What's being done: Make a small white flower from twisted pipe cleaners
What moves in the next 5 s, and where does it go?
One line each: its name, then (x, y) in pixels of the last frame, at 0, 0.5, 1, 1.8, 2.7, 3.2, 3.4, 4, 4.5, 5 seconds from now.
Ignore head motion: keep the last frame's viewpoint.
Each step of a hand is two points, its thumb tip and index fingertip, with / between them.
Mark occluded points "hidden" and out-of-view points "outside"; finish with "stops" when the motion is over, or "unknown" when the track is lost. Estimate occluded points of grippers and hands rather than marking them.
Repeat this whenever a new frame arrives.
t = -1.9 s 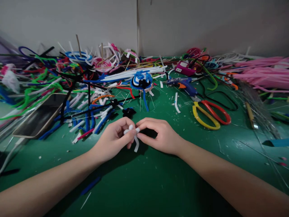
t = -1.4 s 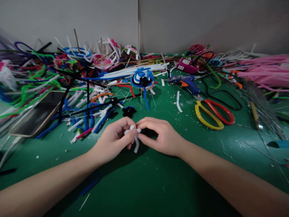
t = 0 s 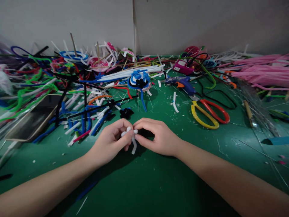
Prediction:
left hand: (134, 131)/(132, 136) (134, 130)/(133, 135) (134, 130)/(132, 134) (134, 128)/(131, 132) (133, 128)/(130, 133) (133, 127)/(133, 132) (133, 128)/(133, 132) (133, 128)/(132, 133) (130, 132)/(131, 134) (95, 115)/(101, 108)
right hand: (136, 136)/(133, 134) (136, 136)/(133, 134) (136, 136)/(133, 134) (136, 136)/(132, 134) (135, 135)/(134, 134) (135, 135)/(133, 134) (134, 137)/(134, 134) (136, 139)/(137, 141) stops

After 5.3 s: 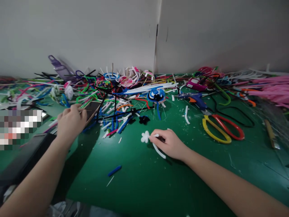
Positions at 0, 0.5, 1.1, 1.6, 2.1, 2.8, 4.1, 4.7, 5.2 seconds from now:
left hand: (90, 112)/(86, 110) (95, 115)/(85, 111) (99, 109)/(83, 105) (80, 113)/(80, 109) (73, 118)/(80, 117) (73, 116)/(82, 112) (73, 118)/(81, 110) (70, 118)/(76, 111) (75, 115)/(80, 108)

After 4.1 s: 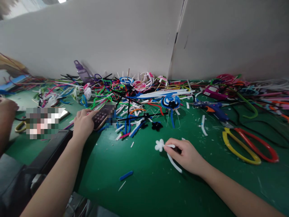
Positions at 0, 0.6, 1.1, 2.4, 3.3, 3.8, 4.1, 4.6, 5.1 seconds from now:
white pipe cleaner flower: (160, 145) (160, 145) (161, 145) (160, 145) (160, 145) (161, 145) (164, 143) (163, 142) (164, 139)
left hand: (91, 118)/(98, 111) (89, 117)/(93, 111) (93, 116)/(97, 109) (104, 117)/(109, 120) (91, 118)/(99, 119) (146, 142)/(158, 138) (165, 142)/(169, 139) (165, 137)/(165, 140) (163, 138)/(165, 138)
right hand: (165, 147)/(167, 154) (165, 147)/(168, 155) (165, 146)/(167, 154) (164, 146)/(167, 154) (164, 147)/(167, 154) (164, 146)/(167, 153) (166, 144)/(167, 151) (166, 143)/(167, 146) (168, 141)/(168, 139)

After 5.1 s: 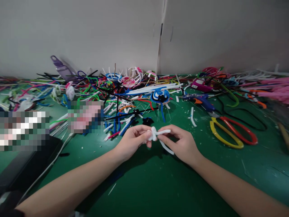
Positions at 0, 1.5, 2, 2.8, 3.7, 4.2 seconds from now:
white pipe cleaner flower: (154, 134) (154, 138) (155, 140) (152, 135) (155, 141) (156, 139)
left hand: (152, 133)/(155, 133) (155, 137)/(152, 136) (155, 138)/(154, 142) (151, 131)/(151, 135) (157, 140)/(155, 143) (155, 139)/(155, 142)
right hand: (159, 136)/(158, 134) (158, 139)/(158, 144) (158, 139)/(159, 144) (159, 139)/(157, 139) (158, 139)/(156, 138) (161, 136)/(159, 136)

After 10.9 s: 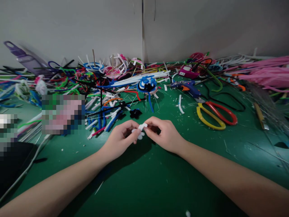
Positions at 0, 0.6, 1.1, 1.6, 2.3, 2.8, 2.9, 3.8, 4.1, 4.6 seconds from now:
left hand: (142, 130)/(142, 133) (142, 129)/(141, 133) (142, 130)/(141, 133) (141, 130)/(142, 133) (142, 129)/(141, 132) (140, 128)/(141, 132) (139, 127)/(140, 132) (141, 129)/(139, 137) (143, 132)/(141, 140) (142, 128)/(140, 135)

